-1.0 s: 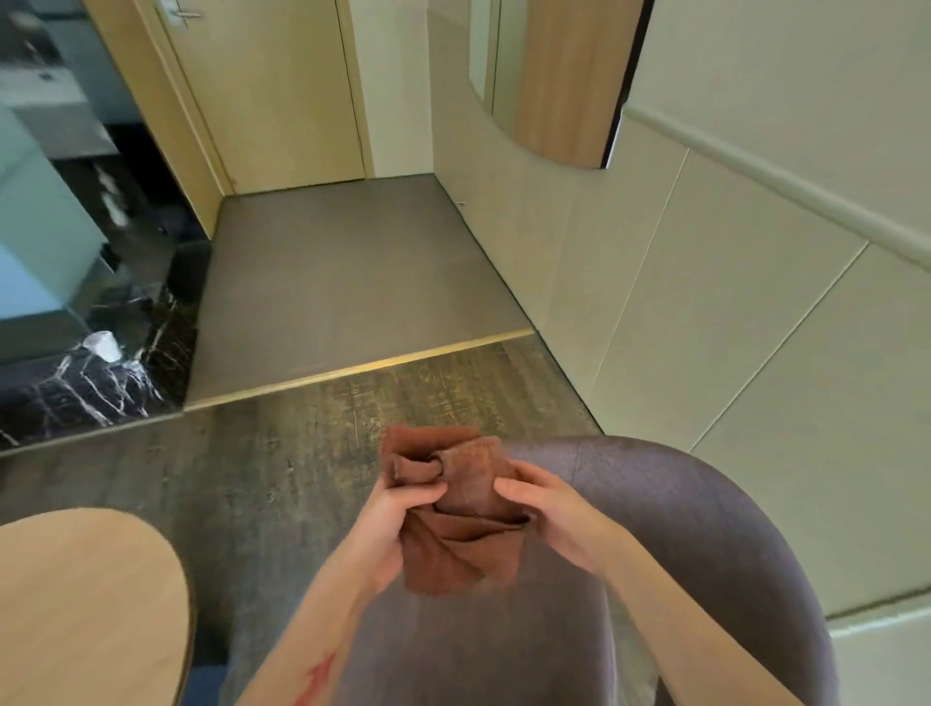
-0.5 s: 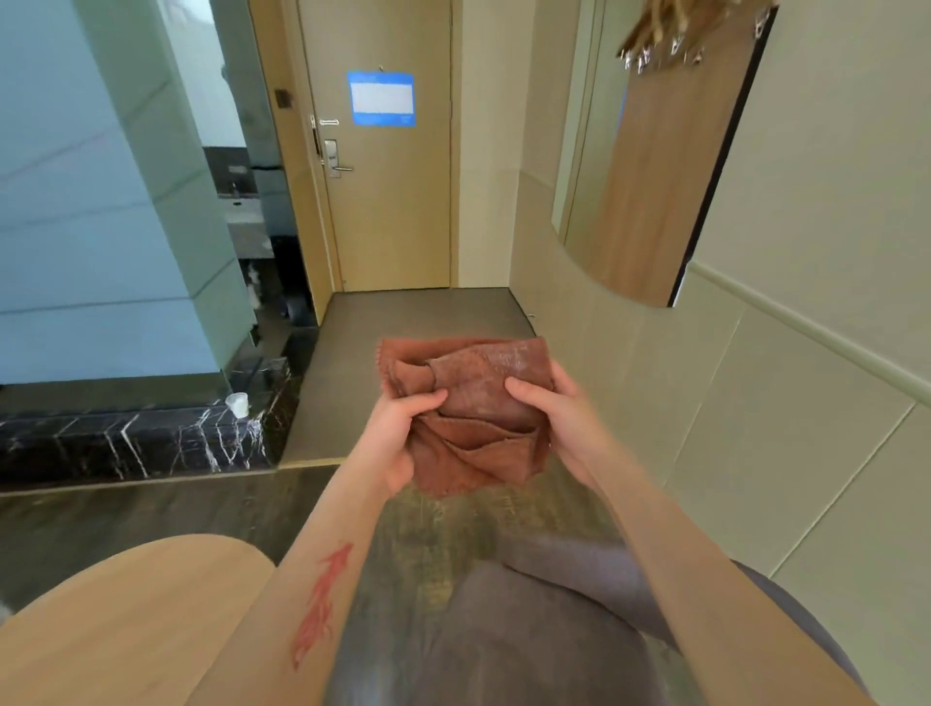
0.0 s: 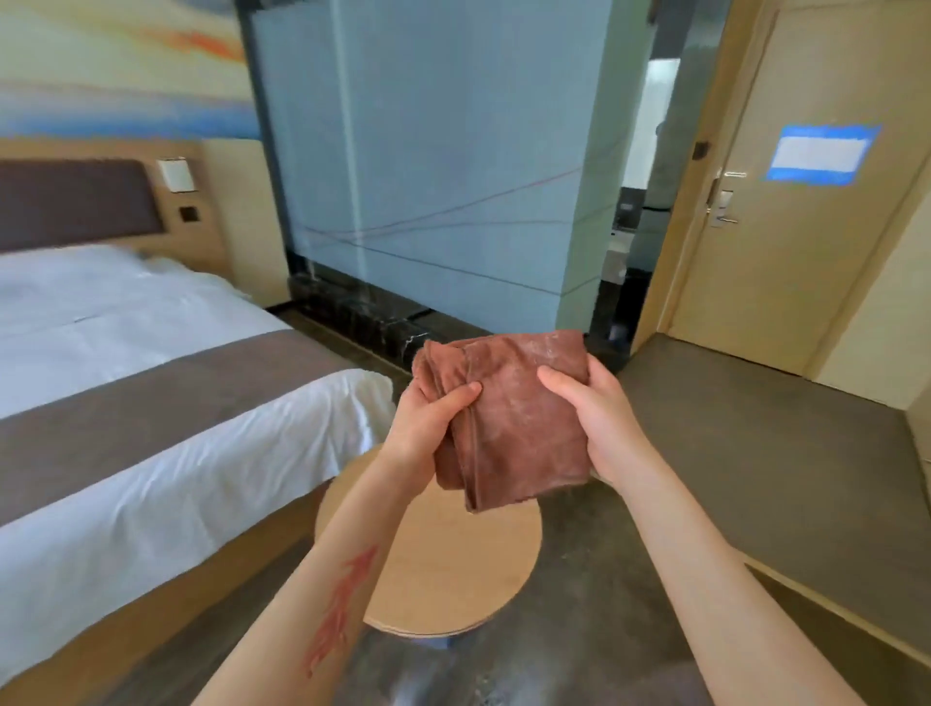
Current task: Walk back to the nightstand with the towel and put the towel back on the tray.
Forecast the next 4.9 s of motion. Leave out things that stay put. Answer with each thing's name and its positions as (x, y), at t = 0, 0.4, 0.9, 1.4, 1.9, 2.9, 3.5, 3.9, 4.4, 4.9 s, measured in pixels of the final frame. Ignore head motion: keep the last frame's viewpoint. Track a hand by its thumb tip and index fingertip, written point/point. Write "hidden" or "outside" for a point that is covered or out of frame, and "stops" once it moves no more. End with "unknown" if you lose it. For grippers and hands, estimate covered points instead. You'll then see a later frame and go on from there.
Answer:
folded brown towel: (509, 419) outside outside outside outside outside outside outside outside outside
left hand: (483, 384)/(477, 365) outside outside outside outside outside outside outside outside outside
right hand: (534, 366)/(539, 350) outside outside outside outside outside outside outside outside outside

